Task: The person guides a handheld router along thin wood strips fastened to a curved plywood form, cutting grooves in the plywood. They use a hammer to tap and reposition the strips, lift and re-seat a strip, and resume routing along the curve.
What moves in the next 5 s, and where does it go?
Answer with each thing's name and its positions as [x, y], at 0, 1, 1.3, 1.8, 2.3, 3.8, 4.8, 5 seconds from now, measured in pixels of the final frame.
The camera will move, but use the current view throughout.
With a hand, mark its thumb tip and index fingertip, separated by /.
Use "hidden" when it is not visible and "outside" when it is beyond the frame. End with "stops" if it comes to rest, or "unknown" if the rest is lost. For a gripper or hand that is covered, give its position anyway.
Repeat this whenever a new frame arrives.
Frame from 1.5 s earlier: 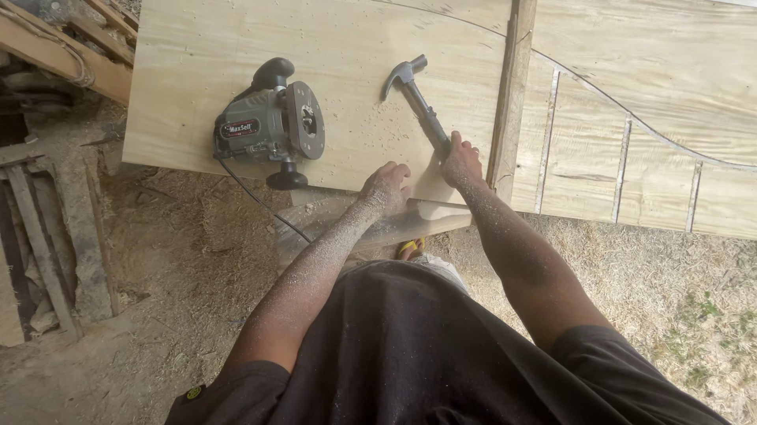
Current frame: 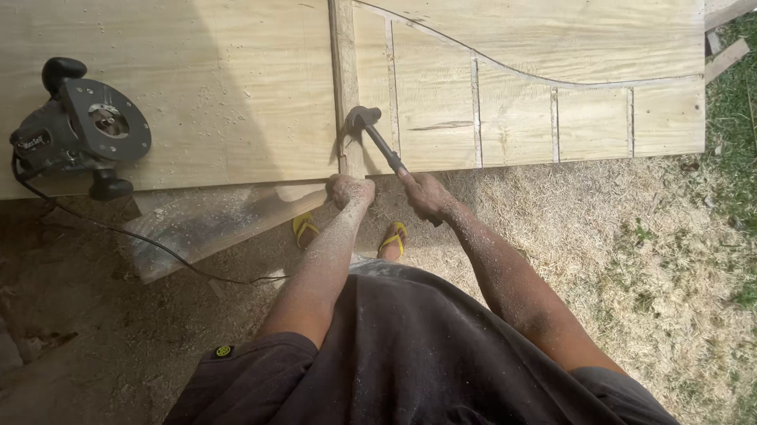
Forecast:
claw hammer with black grip: [388, 153] [383, 151] [373, 153] [331, 185] [320, 220] [324, 180] [360, 321] [396, 304]
long thin wood strip: [344, 59] [303, 87] [292, 86] [267, 162] [272, 237] [314, 254] [305, 259] [305, 261]
left hand: [367, 184]/[335, 183] [338, 192]/[346, 175] [320, 197]/[339, 184] [300, 253]/[305, 243] [322, 322]/[309, 311] [357, 341]/[341, 332] [344, 328]/[329, 323] [344, 328]/[328, 319]
right hand: [400, 168]/[406, 191] [396, 164]/[399, 180] [376, 170]/[392, 182] [337, 216]/[343, 208] [322, 232]/[338, 238] [319, 200]/[323, 198] [382, 334]/[389, 323] [434, 336]/[411, 338]

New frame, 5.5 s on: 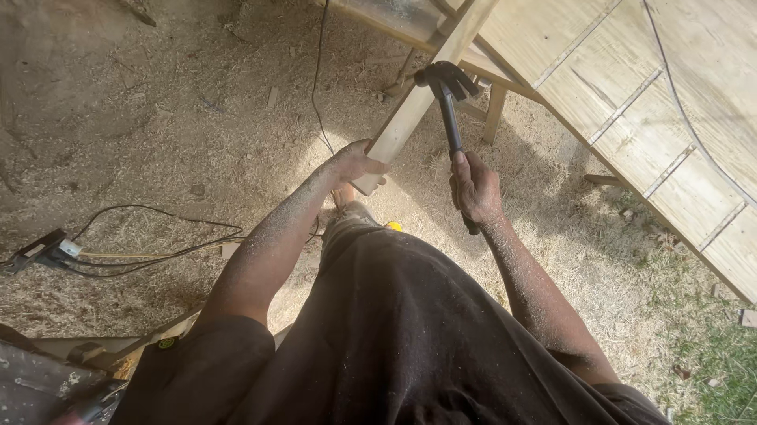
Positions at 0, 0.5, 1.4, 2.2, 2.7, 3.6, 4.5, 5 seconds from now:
claw hammer with black grip: [454, 137] [507, 87] [540, 71] [522, 46] [523, 50] [527, 44] [523, 51] [522, 39]
long thin wood strip: [428, 85] [455, 18] outside outside outside outside outside outside
left hand: [391, 168]/[387, 149] [401, 103]/[404, 64] [469, 33]/outside [459, 43]/[449, 14] [458, 30]/[448, 4] [454, 37]/[439, 16] stops
right hand: [460, 155]/[454, 175] [505, 98]/[494, 124] [533, 74]/[532, 96] [515, 40]/[509, 68] [518, 47]/[511, 73] [519, 39]/[514, 66] [516, 47]/[512, 75] [526, 36]/[512, 75]

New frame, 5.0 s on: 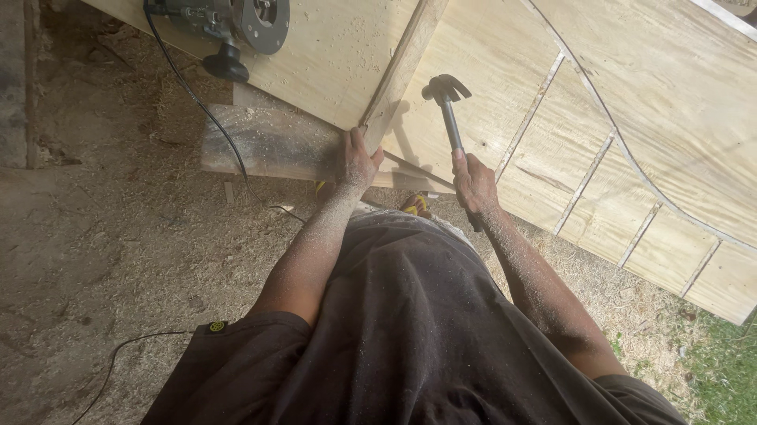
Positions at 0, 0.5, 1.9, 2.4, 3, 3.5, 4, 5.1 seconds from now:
claw hammer with black grip: [455, 142] [455, 161] [476, 149] [475, 150] [477, 151] [476, 151] [476, 151] [500, 71]
long thin wood strip: [409, 53] [413, 47] [409, 55] [408, 57] [409, 57] [408, 57] [409, 56] [423, 30]
left hand: [382, 145]/[359, 122] [385, 145]/[361, 122] [383, 147]/[356, 120] [384, 146]/[356, 118] [384, 148]/[357, 120] [383, 146]/[357, 119] [383, 146]/[355, 120] [417, 71]/[423, 33]
right hand: [458, 146]/[456, 174] [454, 174]/[450, 150] [473, 151]/[473, 175] [473, 151]/[475, 174] [474, 154]/[475, 171] [474, 154]/[473, 173] [474, 155]/[472, 174] [505, 80]/[493, 117]

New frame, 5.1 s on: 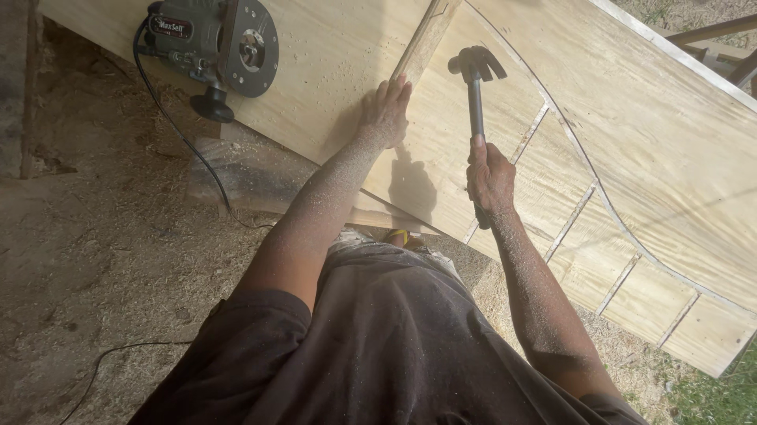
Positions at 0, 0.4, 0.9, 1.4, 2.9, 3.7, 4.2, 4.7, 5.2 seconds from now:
claw hammer with black grip: [477, 124] outside [485, 55] [434, 130] outside outside outside outside outside
long thin wood strip: [408, 73] [409, 69] [411, 70] [386, 86] stops
left hand: [401, 112]/[408, 76] [398, 103]/[406, 85] [401, 104]/[407, 85] [356, 135]/[344, 113] outside/[199, 414] [166, 410]/[182, 395] [175, 407]/[190, 393] [189, 407]/[205, 392] [194, 408]/[212, 392]
right hand: [480, 134]/[470, 165] [549, 42]/[521, 55] [482, 71]/[475, 104] [439, 141]/[449, 169] [200, 421]/[199, 407] [177, 400]/[179, 383] [184, 401]/[187, 386] [194, 408]/[197, 392] [197, 417]/[201, 399]

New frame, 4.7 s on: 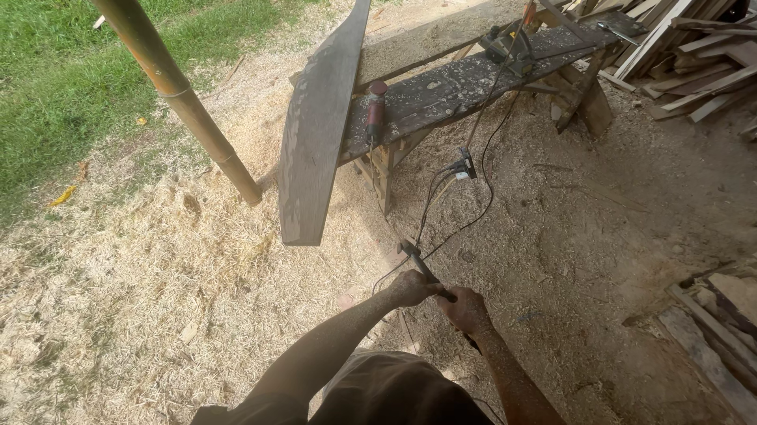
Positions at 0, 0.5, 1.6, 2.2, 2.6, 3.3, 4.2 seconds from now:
claw hammer with black grip: [433, 283] [429, 282] [448, 307] outside outside outside outside
left hand: [440, 289]/[434, 295] [436, 287]/[428, 295] [454, 314]/[450, 316] outside/[464, 423] outside outside outside
right hand: [439, 298]/[443, 304] [434, 297]/[438, 305] [449, 320]/[453, 330] outside outside outside outside

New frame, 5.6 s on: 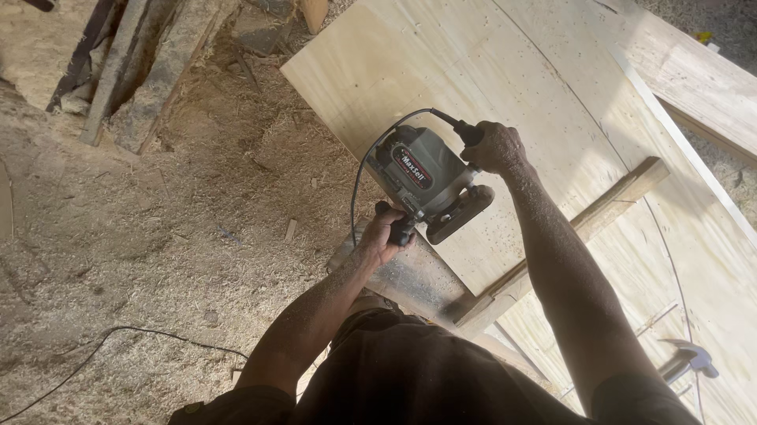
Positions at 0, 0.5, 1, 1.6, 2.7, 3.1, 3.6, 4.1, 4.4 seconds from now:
grey corded handheld router: [428, 179] [557, 288] [589, 348] [624, 265] [656, 218] [660, 221] [654, 209] stops
left hand: [405, 208]/[408, 209] [483, 275]/[471, 272] [537, 343]/[533, 329] [570, 280]/[561, 268] [600, 240]/[586, 232] [602, 240]/[589, 234] [593, 232]/[581, 225] [598, 235]/[586, 225] [601, 234]/[589, 223]
right hand: [463, 156]/[472, 138] [624, 275]/[649, 258] [632, 319]/[636, 313] [657, 234]/[660, 220] [673, 188]/[682, 173] [675, 183]/[681, 171] [672, 176]/[683, 166] [668, 173]/[680, 156] [668, 174]/[680, 166]

